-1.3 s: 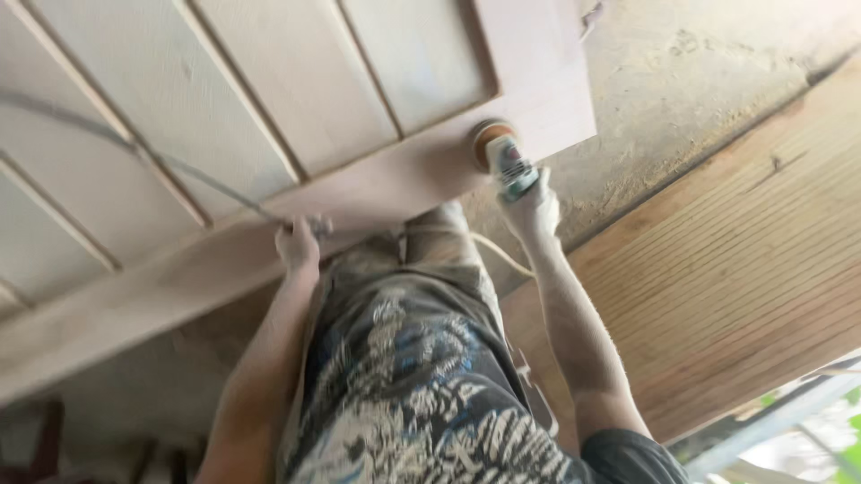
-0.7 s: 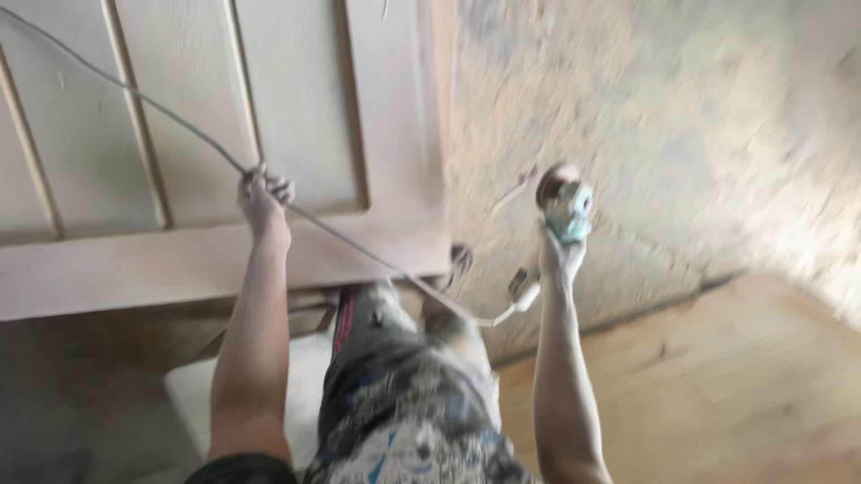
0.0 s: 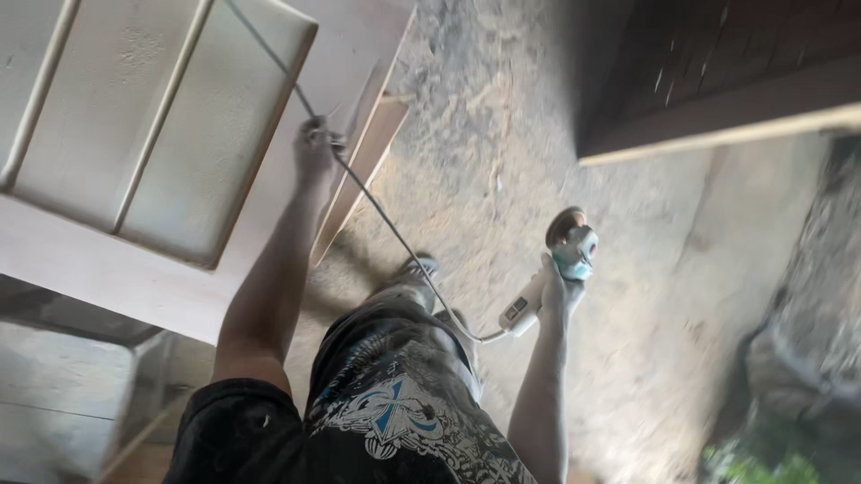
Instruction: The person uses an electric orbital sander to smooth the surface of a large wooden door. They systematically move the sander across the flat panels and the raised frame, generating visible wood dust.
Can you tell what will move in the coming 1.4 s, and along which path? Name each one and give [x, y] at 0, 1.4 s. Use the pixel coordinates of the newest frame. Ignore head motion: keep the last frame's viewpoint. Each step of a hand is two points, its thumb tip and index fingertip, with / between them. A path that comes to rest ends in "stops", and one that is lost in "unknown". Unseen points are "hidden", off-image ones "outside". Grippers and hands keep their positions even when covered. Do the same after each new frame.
white and teal electric sander: [572, 250] outside
grey power cord: [328, 145] outside
left hand: [326, 125]/[332, 123] [389, 87]/[382, 91]
right hand: [547, 257]/[563, 258] outside

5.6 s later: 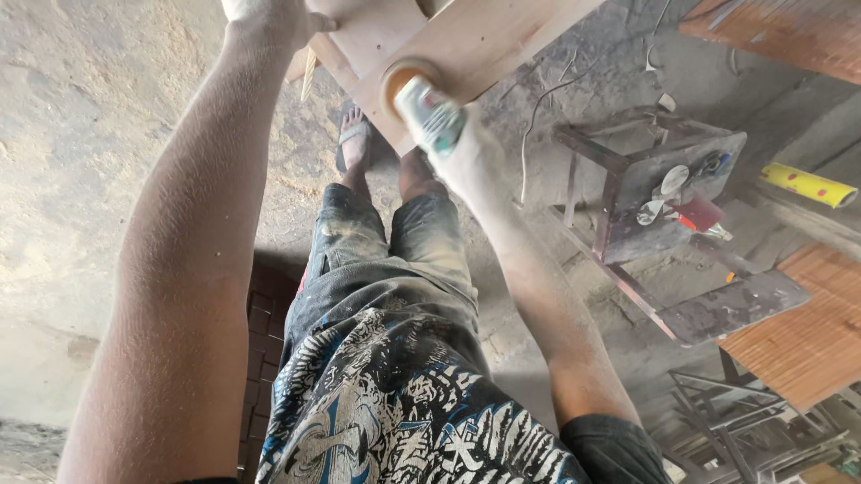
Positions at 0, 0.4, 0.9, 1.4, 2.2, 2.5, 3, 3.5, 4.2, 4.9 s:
white and teal electric sander: [428, 113] [535, 31] [416, 145] [522, 107] [514, 105] [434, 157] [597, 68] [486, 101] outside outside
left hand: [338, 27]/outside [338, 52]/outside [329, 46]/outside [336, 45]/outside [333, 46]/outside [331, 42]/outside [333, 47]/outside [358, 39]/outside [366, 42]/outside [367, 39]/outside
right hand: [438, 136]/[470, 112] [515, 64]/[580, 25] [424, 157]/[458, 132] [498, 128]/[532, 113] [493, 111]/[530, 101] [437, 171]/[471, 152] [577, 81]/[622, 63] [497, 111]/[534, 91] outside outside

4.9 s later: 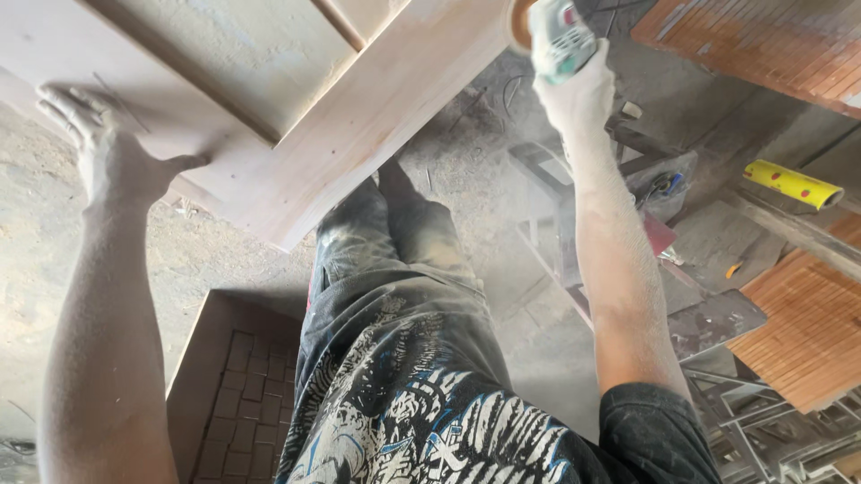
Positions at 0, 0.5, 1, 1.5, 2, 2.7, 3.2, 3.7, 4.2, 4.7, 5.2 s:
white and teal electric sander: [560, 38] [377, 138] outside [330, 154] outside outside outside outside outside outside outside
left hand: [207, 162]/[66, 91] [204, 167]/[68, 94] [208, 164]/[67, 92] [210, 163]/[71, 97] [212, 165]/[68, 87] [216, 155]/[71, 81] [214, 157]/[70, 81] [220, 105]/[109, 47] [402, 48]/[378, 32] [432, 7]/outside [411, 44]/outside
right hand: [535, 70]/[587, 40] [403, 157]/[425, 127] [519, 27]/outside [350, 168]/[374, 143] [497, 13]/outside [484, 28]/outside outside outside outside outside outside

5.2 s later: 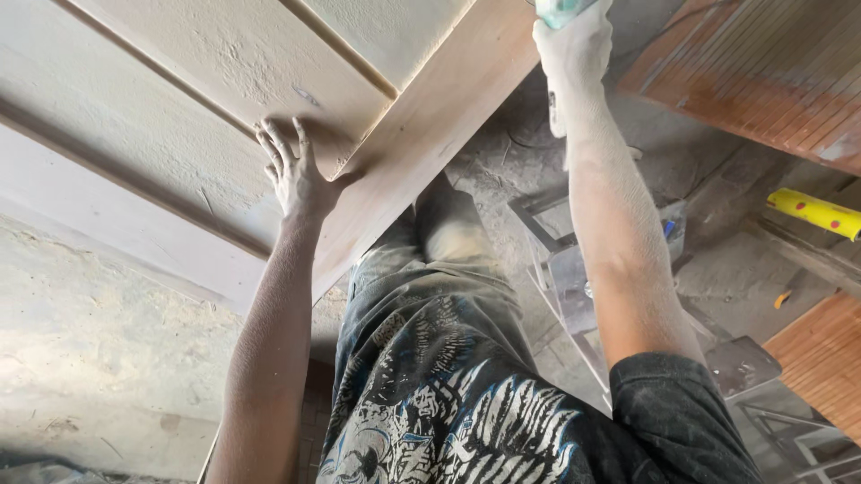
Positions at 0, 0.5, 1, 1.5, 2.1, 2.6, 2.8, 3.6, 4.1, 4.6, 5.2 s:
white and teal electric sander: [560, 9] [475, 149] [562, 60] [550, 83] outside outside [597, 2] outside [564, 18] outside outside
left hand: [358, 182]/[294, 119] [352, 190]/[297, 119] [354, 190]/[294, 118] [384, 170]/[309, 107] [488, 83]/[395, 30] [489, 78]/[398, 14] [471, 86]/[395, 20] [492, 86]/[401, 17] [494, 94]/[406, 23] stops
right hand: [537, 31]/[584, 1] [473, 163]/[515, 138] [545, 70]/[583, 55] [541, 108]/[587, 82] outside [586, 16]/outside [601, 38]/outside outside [583, 35]/outside outside outside

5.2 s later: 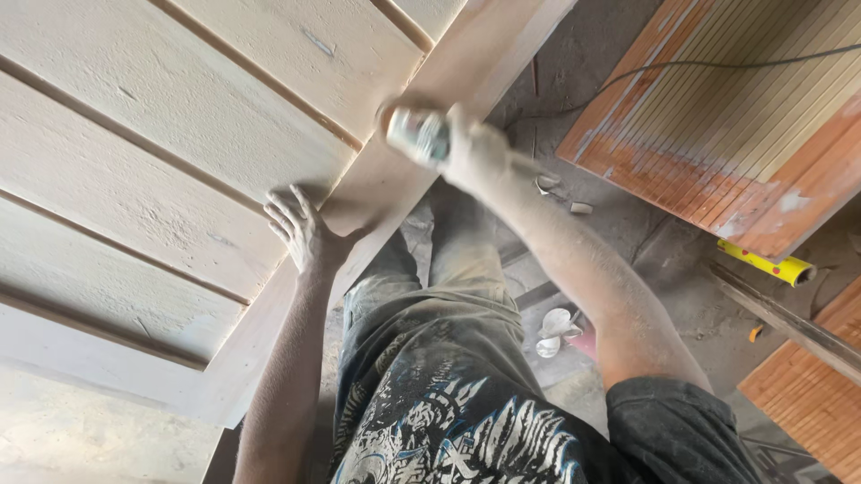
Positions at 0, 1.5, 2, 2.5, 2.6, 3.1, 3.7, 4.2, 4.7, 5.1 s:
white and teal electric sander: [418, 134] outside [502, 43] outside outside [512, 37] outside [546, 18] outside [460, 107]
left hand: [374, 227]/[287, 182] [427, 171]/[344, 123] [430, 172]/[344, 120] [431, 171]/[358, 105] [431, 173]/[360, 107] [450, 161]/[380, 93] [447, 152]/[368, 89] [458, 129]/[381, 60] [447, 147]/[379, 80] [423, 186]/[354, 134]
right hand: [432, 151]/[458, 115] outside [512, 61]/[540, 28] outside outside [526, 42]/[546, 26] outside [545, 42]/outside [570, 1]/outside [488, 123]/[503, 87]

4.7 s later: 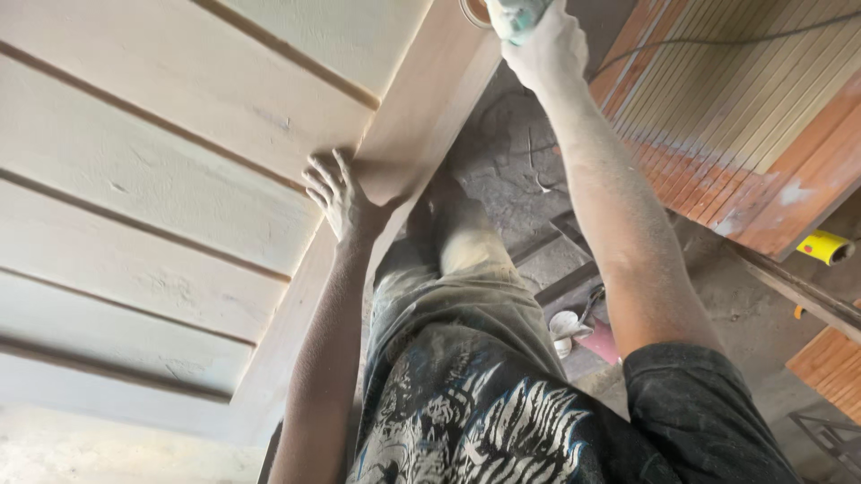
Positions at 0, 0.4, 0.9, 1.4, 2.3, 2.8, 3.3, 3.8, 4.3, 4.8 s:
white and teal electric sander: [517, 16] [412, 161] outside outside outside outside outside outside outside outside
left hand: [406, 198]/[332, 150] [388, 236]/[316, 201] [436, 169]/[363, 107] [453, 134]/[375, 70] [448, 140]/[377, 69] [448, 140]/[376, 67] [449, 141]/[375, 71] [441, 145]/[377, 74] [433, 156]/[377, 79] [421, 135]/[375, 80]
right hand: [502, 48]/[538, 10] [442, 170]/[449, 138] outside outside outside outside outside [547, 18]/outside outside [541, 18]/outside

